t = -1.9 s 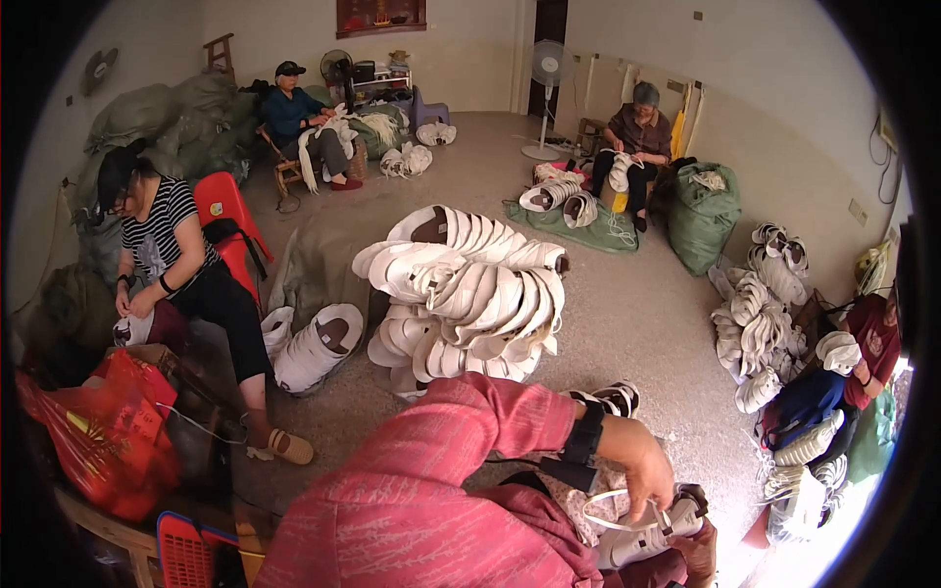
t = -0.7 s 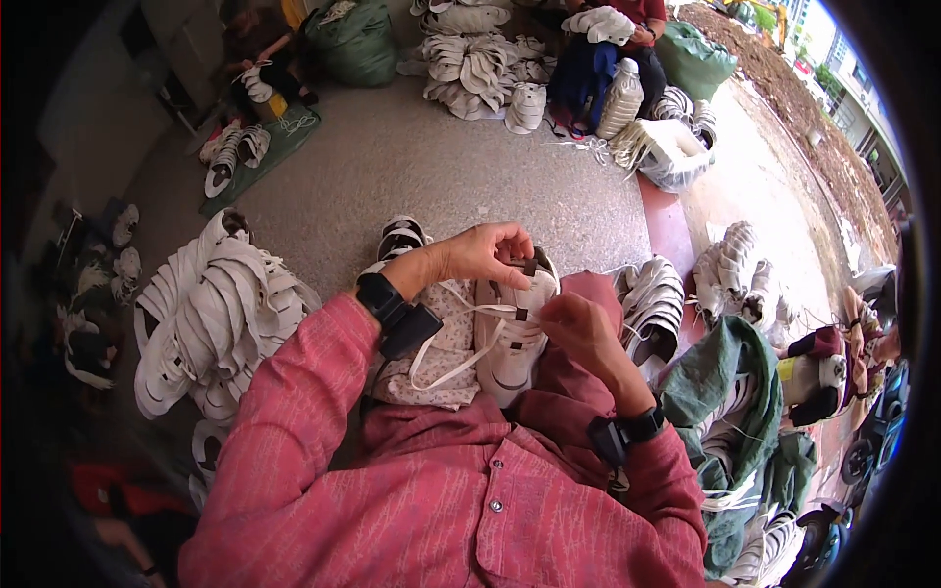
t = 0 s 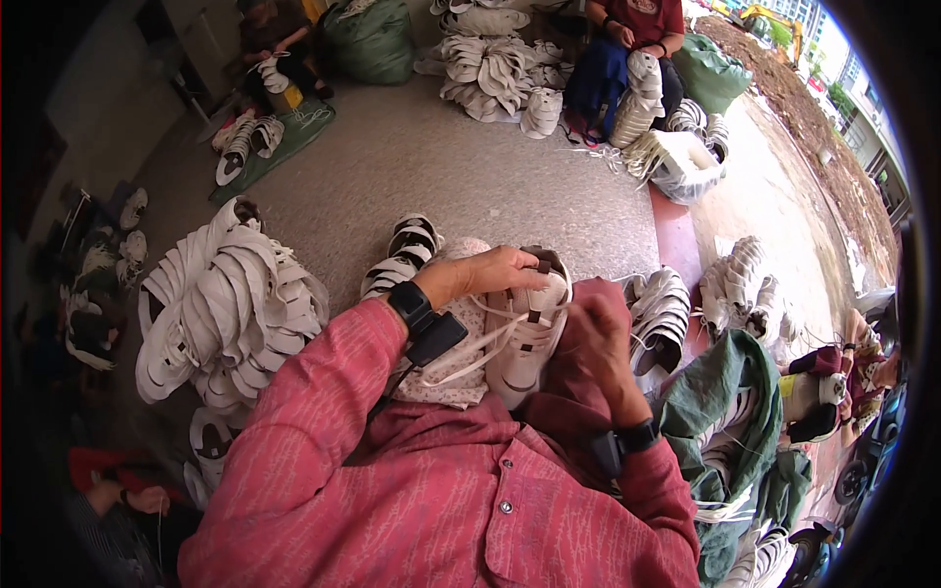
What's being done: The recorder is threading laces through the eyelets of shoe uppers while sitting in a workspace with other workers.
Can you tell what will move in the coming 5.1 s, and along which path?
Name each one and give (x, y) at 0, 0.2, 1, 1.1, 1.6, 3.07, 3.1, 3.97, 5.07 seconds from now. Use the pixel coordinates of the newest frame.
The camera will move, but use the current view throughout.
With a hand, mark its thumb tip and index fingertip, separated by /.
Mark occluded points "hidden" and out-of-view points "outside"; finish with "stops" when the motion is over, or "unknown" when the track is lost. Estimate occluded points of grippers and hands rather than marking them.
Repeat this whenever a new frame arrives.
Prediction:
white flat shoelace: (497, 323) (551, 311) (564, 318) (554, 316) (547, 323) (519, 296) (517, 295) (502, 292) (498, 308)
left hand: (546, 288)/(548, 284) (549, 281)/(547, 283) (560, 297)/(564, 291) (554, 302)/(555, 296) (547, 312)/(549, 305) (468, 194)/(462, 195) (432, 160)/(426, 163) (451, 265)/(460, 259) (262, 246)/(279, 225)
right hand: (575, 308)/(574, 308) (711, 310)/(701, 308) (634, 303)/(631, 298) (595, 308)/(591, 307) (571, 329)/(569, 327) (586, 311)/(563, 290) (588, 311)/(563, 291) (551, 300)/(555, 292) (567, 328)/(570, 321)

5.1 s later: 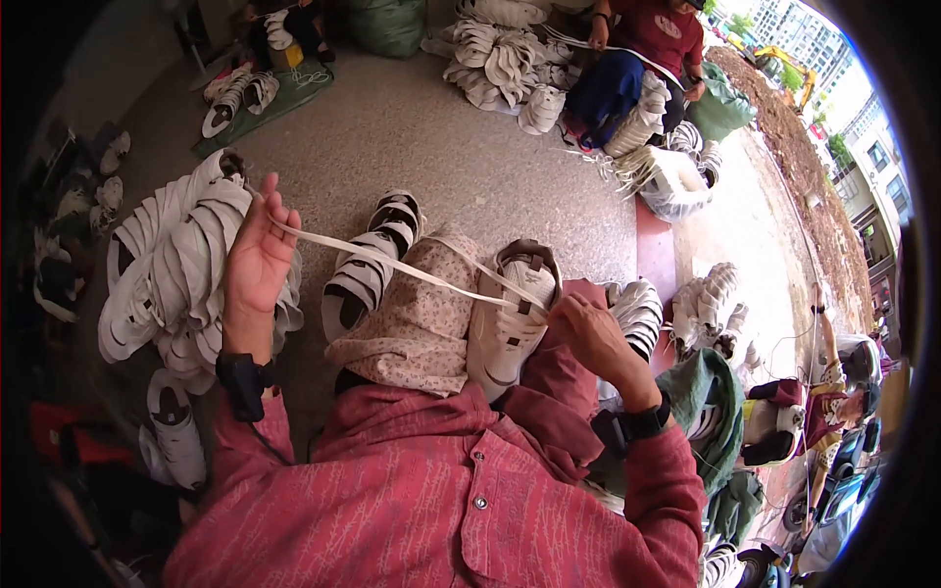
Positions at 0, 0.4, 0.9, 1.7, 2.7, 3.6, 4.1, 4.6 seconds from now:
white flat shoelace: (485, 297) (489, 301) (493, 294) (542, 315) (492, 315) (540, 309) stops
left hand: (250, 201)/(271, 181) (398, 233)/(407, 237) (483, 297)/(477, 294) (493, 295)/(488, 292) (485, 308)/(491, 292) (510, 312)/(494, 300) (489, 322)/(485, 310) (482, 314)/(479, 302)
right hand: (552, 326)/(556, 319) (551, 334)/(553, 319) (529, 295)/(536, 290) (669, 358)/(669, 362) (508, 306)/(505, 300) (600, 261)/(600, 263) (642, 291)/(641, 294) (587, 312)/(585, 287)

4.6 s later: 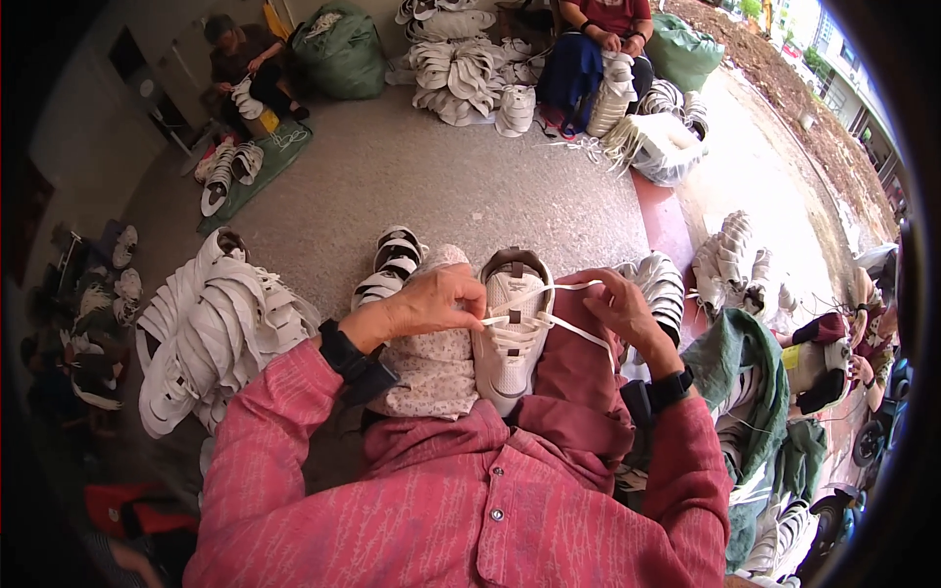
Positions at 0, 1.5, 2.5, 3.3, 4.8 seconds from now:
white flat shoelace: (537, 312) (533, 309) (527, 305) (492, 317) (516, 318)
left hand: (477, 332)/(472, 322) (510, 293)/(520, 286) (515, 309)/(514, 291) (525, 253)/(534, 271) (464, 294)/(468, 313)
right hand: (589, 304)/(582, 280) (571, 385)/(570, 369) (565, 309)/(564, 320) (475, 379)/(459, 379) (569, 309)/(563, 325)

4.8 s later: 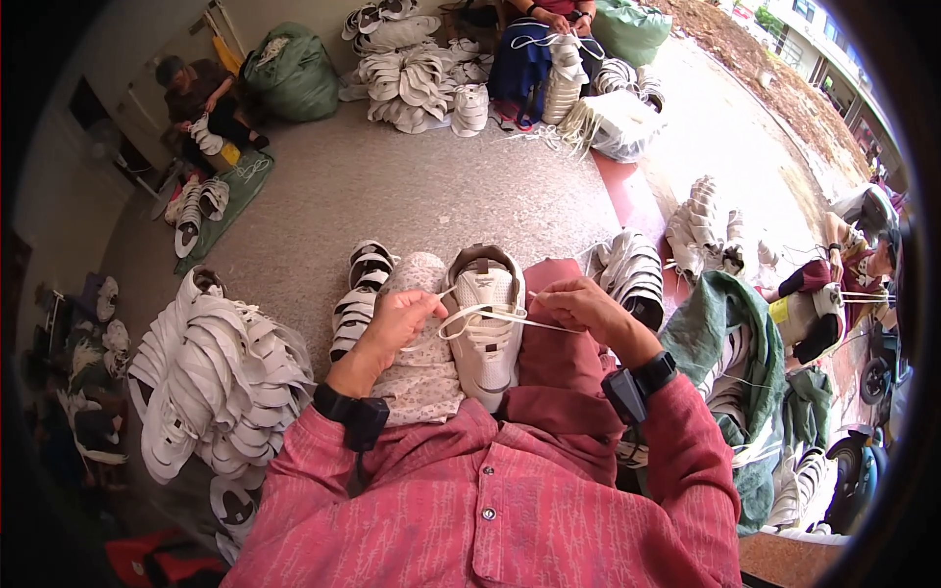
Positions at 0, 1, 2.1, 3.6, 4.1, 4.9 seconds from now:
left hand: (435, 298)/(443, 315) (448, 308)/(452, 320) (450, 300)/(449, 312) (505, 297)/(502, 289) (466, 272)/(461, 275) (420, 281)/(415, 278)
right hand: (541, 297)/(538, 313) (533, 295)/(533, 309) (470, 294)/(469, 291) (528, 299)/(535, 317) (541, 273)/(526, 297) (522, 301)/(522, 294)

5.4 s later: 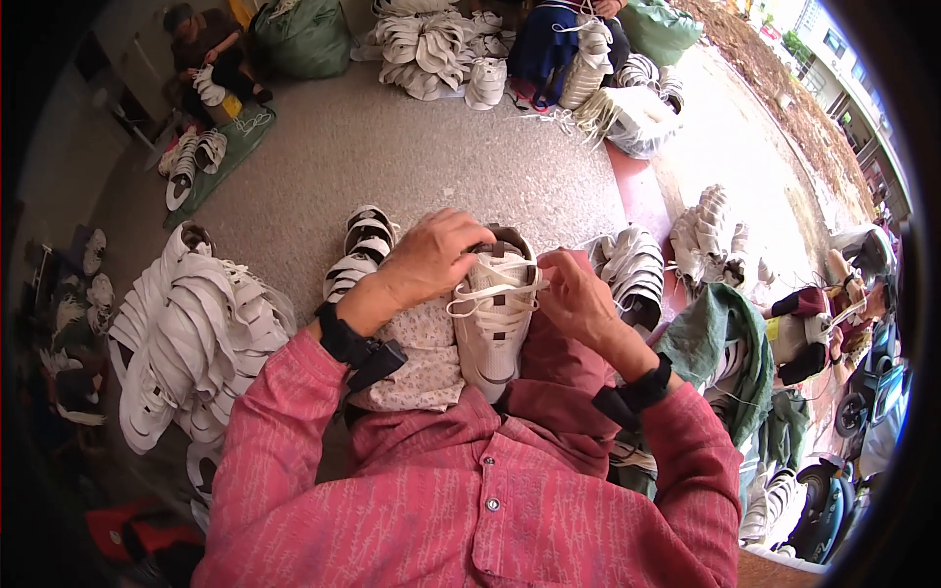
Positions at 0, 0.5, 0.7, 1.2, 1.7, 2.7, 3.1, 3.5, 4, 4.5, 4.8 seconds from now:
white flat shoelace: (496, 290) (508, 307) (509, 304) (496, 292) (497, 295) stops
left hand: (474, 256)/(481, 247) (517, 288)/(519, 280) (517, 285)/(516, 278) (516, 261)/(508, 259) (505, 264)/(498, 246) (472, 318)/(469, 306) (437, 341)/(457, 303) (417, 268)/(419, 247) (437, 262)/(437, 254) (435, 266)/(435, 254) (431, 267)/(432, 254)
right hand: (552, 295)/(549, 269) (546, 290)/(544, 279) (545, 289)/(549, 282) (533, 293)/(542, 284) (549, 315)/(541, 304) (546, 316)/(546, 304) (539, 305)/(543, 293) (654, 219)/(652, 178) (698, 261)/(704, 217) (528, 445)/(511, 431) (477, 556)/(446, 537)

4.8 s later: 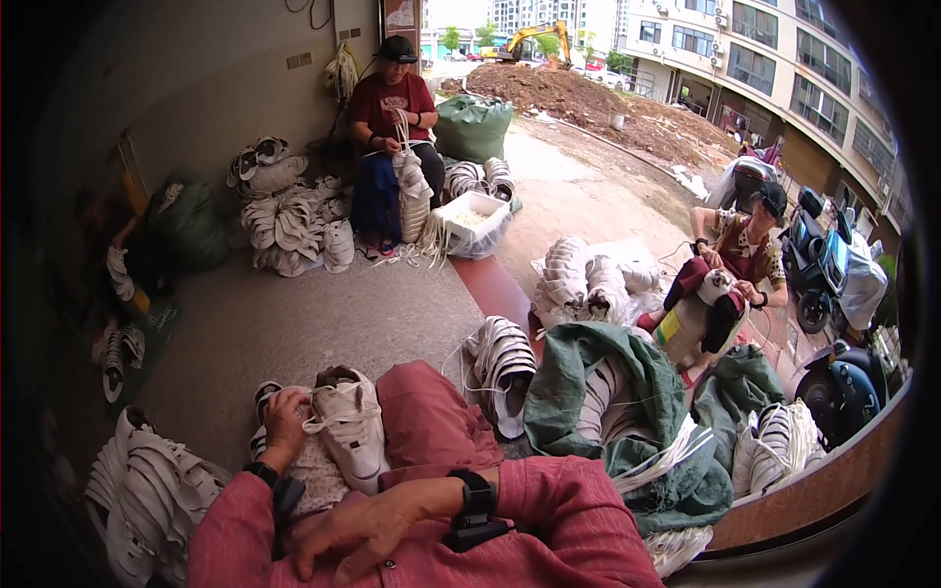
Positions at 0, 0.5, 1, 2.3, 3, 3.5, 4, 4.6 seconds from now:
right hand: (348, 584)/(327, 575) (410, 468)/(359, 363) (536, 229)/(568, 191) (587, 236)/(600, 226) (581, 232)/(595, 218) (589, 228)/(601, 211) (599, 223)/(599, 217) (522, 191)/(527, 187)

